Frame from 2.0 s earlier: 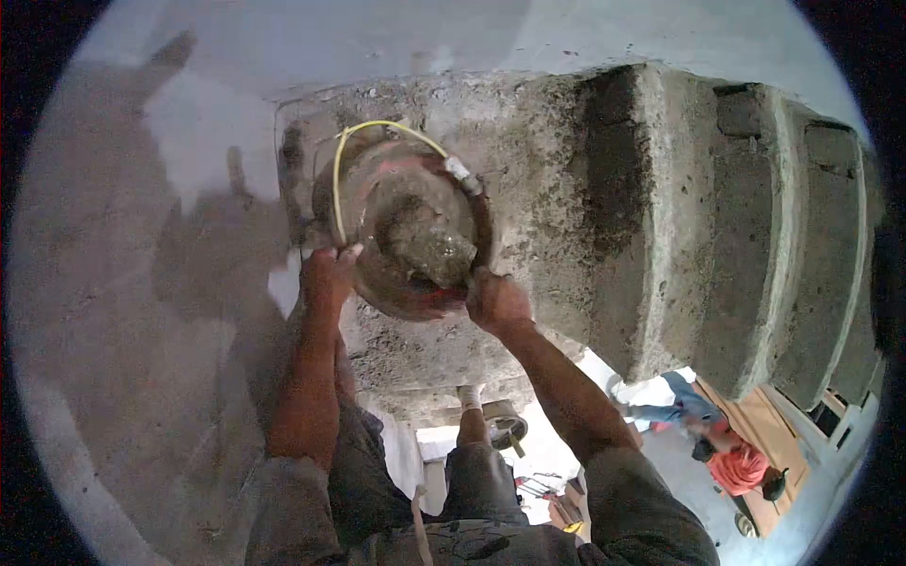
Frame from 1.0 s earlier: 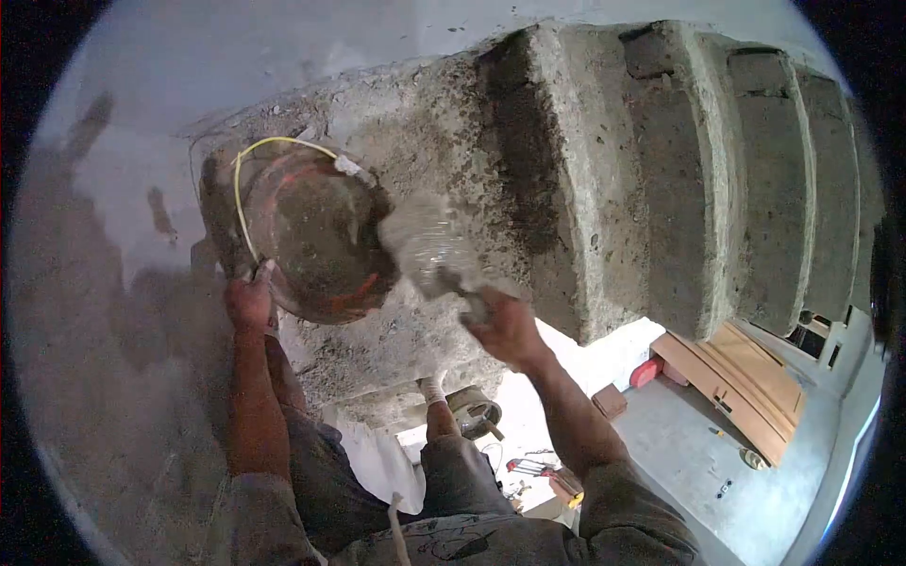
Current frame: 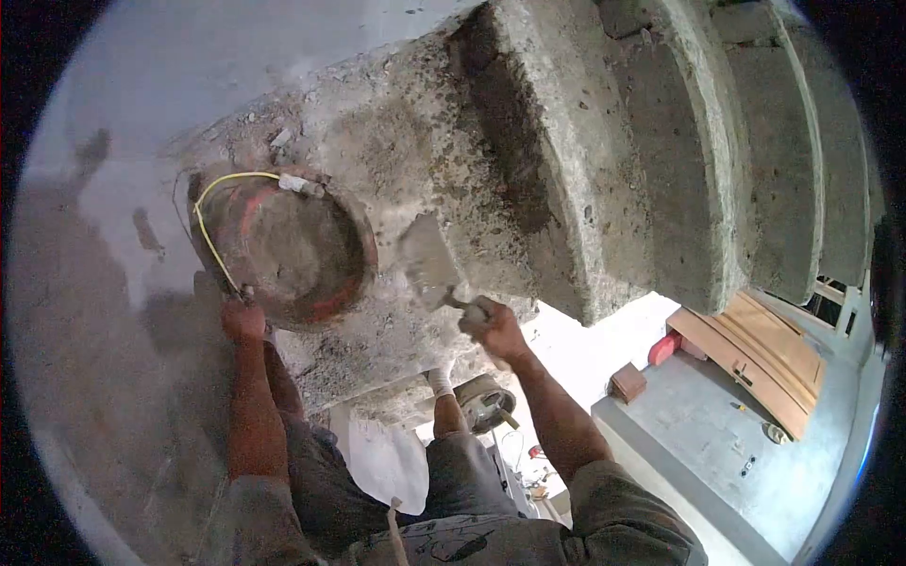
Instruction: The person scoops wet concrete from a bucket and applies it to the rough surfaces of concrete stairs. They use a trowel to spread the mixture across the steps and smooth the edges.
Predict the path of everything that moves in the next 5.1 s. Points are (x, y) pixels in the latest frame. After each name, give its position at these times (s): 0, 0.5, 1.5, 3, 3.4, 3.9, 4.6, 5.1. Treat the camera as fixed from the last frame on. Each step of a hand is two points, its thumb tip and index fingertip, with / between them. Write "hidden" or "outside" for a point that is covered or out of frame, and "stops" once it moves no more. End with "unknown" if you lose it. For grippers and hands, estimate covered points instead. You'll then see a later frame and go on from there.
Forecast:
trowel with wooden handle: (442, 280) (488, 288) (415, 270) (341, 267) (538, 303) (377, 300) (352, 271) (528, 328)
right hand: (464, 324)/(470, 320) (504, 333)/(508, 328) (442, 314)/(446, 299) (382, 308)/(393, 294) (540, 331)/(538, 332) (416, 341)/(424, 326) (387, 309)/(398, 296) (532, 351)/(528, 353)

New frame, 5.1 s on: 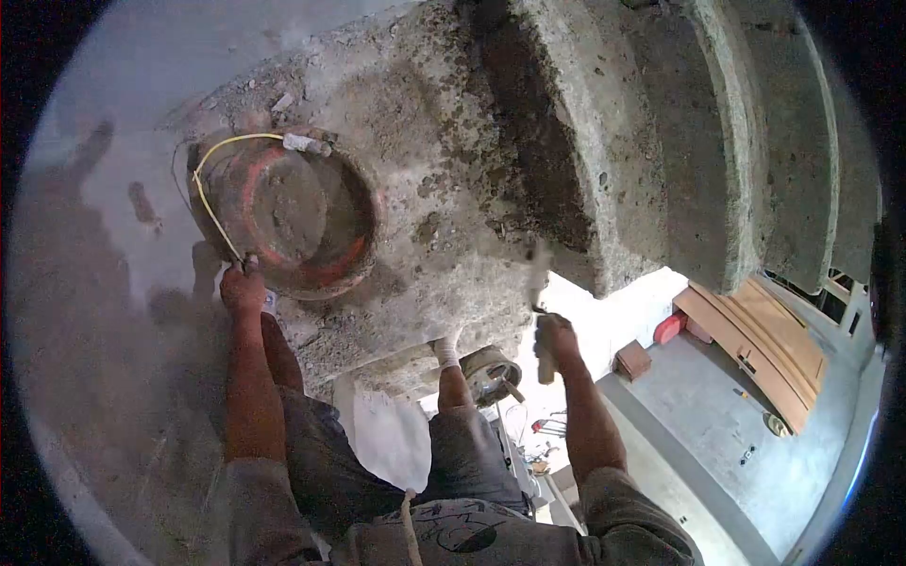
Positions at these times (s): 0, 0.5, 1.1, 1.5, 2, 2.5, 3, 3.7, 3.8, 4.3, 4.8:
orange bucket with yellow handle: (297, 219) (302, 210) (303, 217) (293, 218) (294, 215) (303, 205) (314, 191) (308, 195) (304, 191) (310, 180) (311, 200)
trowel with wooden handle: (539, 297) (376, 259) (350, 226) (485, 291) (566, 333) (333, 214) (343, 195) (629, 177) (533, 188) (368, 159) (371, 176)
left hand: (253, 259)/(240, 268) (258, 253)/(247, 262) (264, 264)/(255, 274) (252, 259)/(243, 273) (255, 265)/(243, 273) (260, 248)/(250, 240) (259, 235)/(244, 230) (256, 245)/(241, 242) (253, 240)/(242, 246) (278, 243)/(269, 257) (279, 252)/(272, 256)
right hand: (543, 322)/(538, 324) (415, 308)/(425, 289) (380, 258)/(395, 247) (494, 335)/(500, 328) (579, 366)/(578, 370) (347, 262)/(363, 235) (364, 250)/(378, 227) (628, 166)/(614, 178) (564, 224)/(559, 217) (376, 181)/(383, 178) (420, 210)/(417, 198)

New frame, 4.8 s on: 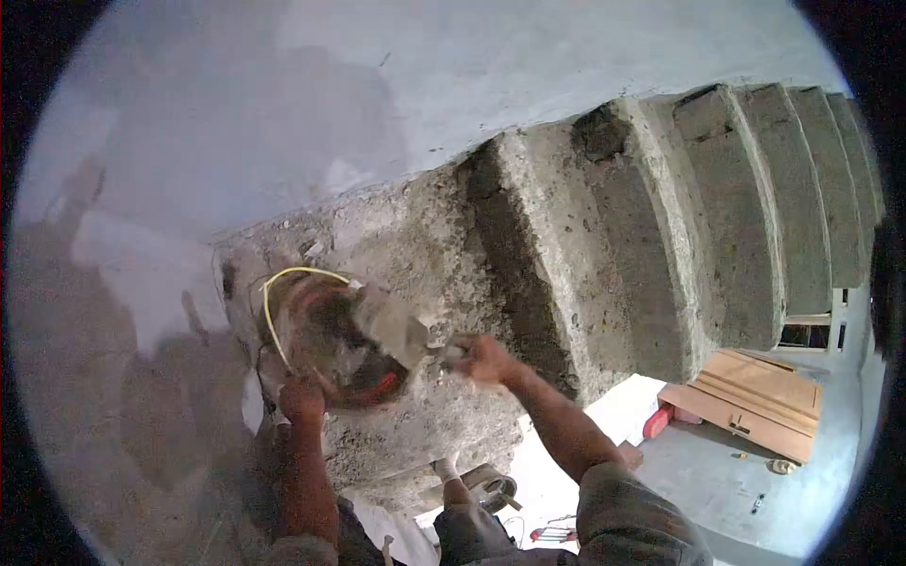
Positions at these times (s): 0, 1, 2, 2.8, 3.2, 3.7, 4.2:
orange bucket with yellow handle: (340, 340) (362, 325) (342, 340) (355, 325) (343, 338) (339, 338) (354, 332)
trowel with wooden handle: (411, 337) (407, 330) (605, 188) (382, 329) (394, 348) (619, 252) (408, 333)
left hand: (312, 381)/(304, 382) (342, 373)/(326, 380) (312, 373)/(299, 378) (333, 371)/(319, 367) (305, 366)/(299, 378) (308, 379)/(296, 372) (317, 371)/(306, 379)
right hand: (447, 363)/(444, 354) (427, 358)/(427, 338) (606, 217)/(596, 208) (400, 352)/(403, 341) (425, 376)/(431, 361) (628, 279)/(620, 272) (440, 353)/(443, 345)

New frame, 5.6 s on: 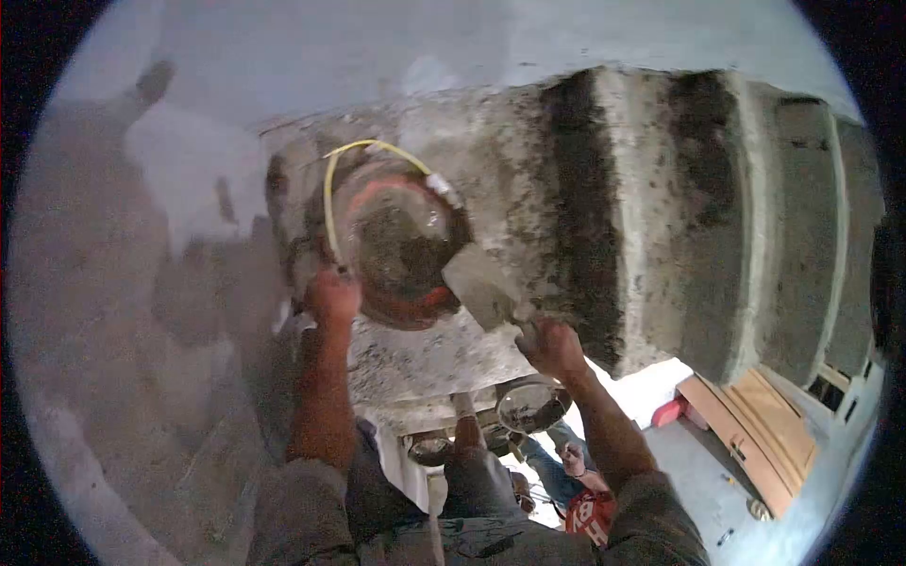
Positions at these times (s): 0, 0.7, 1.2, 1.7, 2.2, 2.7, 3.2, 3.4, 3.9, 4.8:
orange bucket with yellow handle: (398, 245) (400, 244) (400, 249) (419, 241) (426, 245) (418, 243) (439, 241) (445, 243) (424, 241) (444, 238)
trowel with wooden handle: (498, 300) (446, 268) (675, 294) (475, 240) (462, 281) (642, 313) (547, 285) (495, 248) (487, 255) (508, 249)
left hand: (350, 275)/(334, 279) (355, 278)/(336, 276) (351, 272)/(332, 275) (385, 279)/(355, 260) (400, 278)/(375, 263) (369, 271)/(347, 255) (398, 272)/(375, 250) (406, 276)/(378, 244) (373, 267)/(346, 252) (409, 269)/(383, 253)
right hand: (516, 336)/(522, 313) (464, 311)/(473, 295) (675, 312)/(662, 312) (502, 264)/(498, 241) (489, 311)/(494, 295) (637, 301)/(632, 293) (560, 331)/(568, 306) (505, 271)/(503, 258) (512, 290)/(514, 278) (527, 278)/(531, 260)

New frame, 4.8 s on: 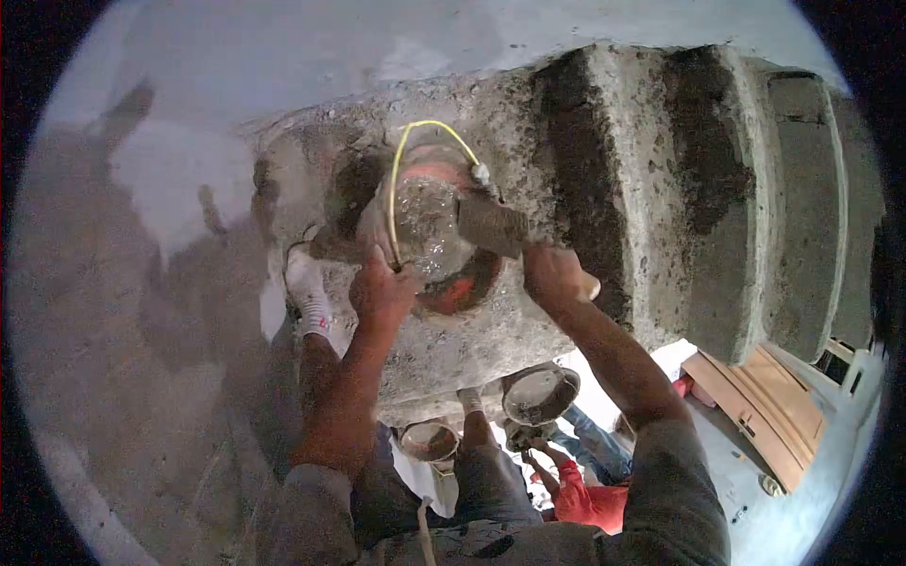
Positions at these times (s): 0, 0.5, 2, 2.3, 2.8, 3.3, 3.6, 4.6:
orange bucket with yellow handle: (442, 231) (428, 233) (396, 244) (395, 240) (382, 246) stops
trowel with wooden handle: (510, 238) (487, 265) (592, 265) (649, 128) (681, 206) (685, 273) (684, 282) (669, 302)
left hand: (407, 267)/(378, 251) (380, 258)/(358, 246) (464, 327)/(449, 311) (455, 291)/(443, 273) (454, 328)/(458, 316) (498, 366)/(502, 356) (500, 350)/(498, 339) (502, 327)/(491, 308)
right hand: (532, 267)/(534, 248) (510, 301)/(521, 291) (600, 314)/(598, 297) (646, 145)/(642, 148) (677, 219)/(669, 223) (681, 300)/(676, 300) (683, 306)/(691, 301) (672, 335)/(663, 329)

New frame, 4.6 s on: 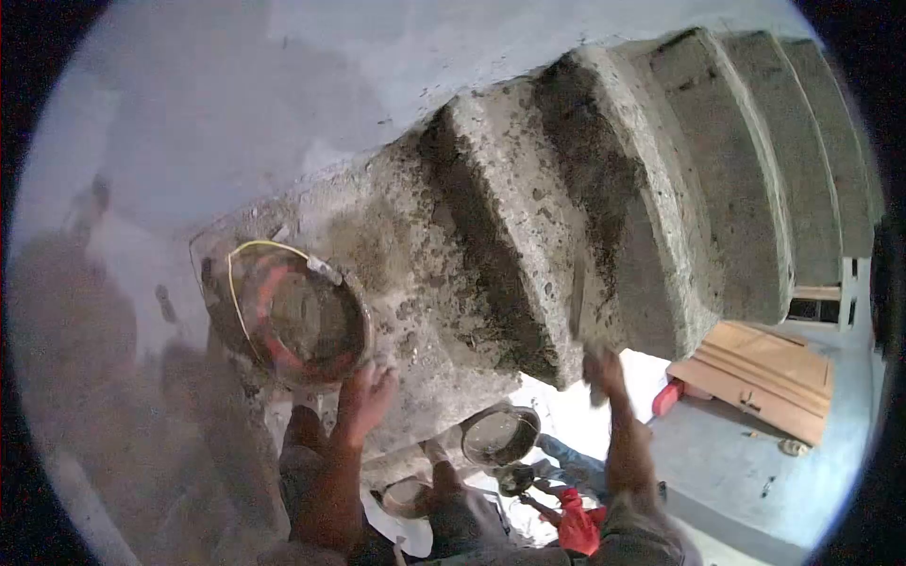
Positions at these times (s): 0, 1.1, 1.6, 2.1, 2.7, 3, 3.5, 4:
orange bucket with yellow handle: (304, 317) (323, 316) (334, 309) (349, 318) (398, 418) (446, 426) (501, 427) (463, 428)
trowel with wooden handle: (580, 318) (326, 337) (358, 325) (408, 347) (643, 359) (598, 435) (548, 459) (543, 443)
left hand: (392, 376)/(384, 362) (265, 350)/(249, 349) (289, 345)/(274, 342) (329, 362)/(323, 356) (379, 459)/(361, 445) (441, 489)/(427, 478) (501, 506)/(463, 477) (465, 499)/(432, 474)
right hand: (590, 349)/(582, 346) (337, 344)/(345, 336) (379, 361)/(387, 339) (444, 385)/(452, 370) (631, 365)/(629, 366) (614, 467)/(614, 457) (575, 462)/(575, 450) (580, 457)/(580, 443)

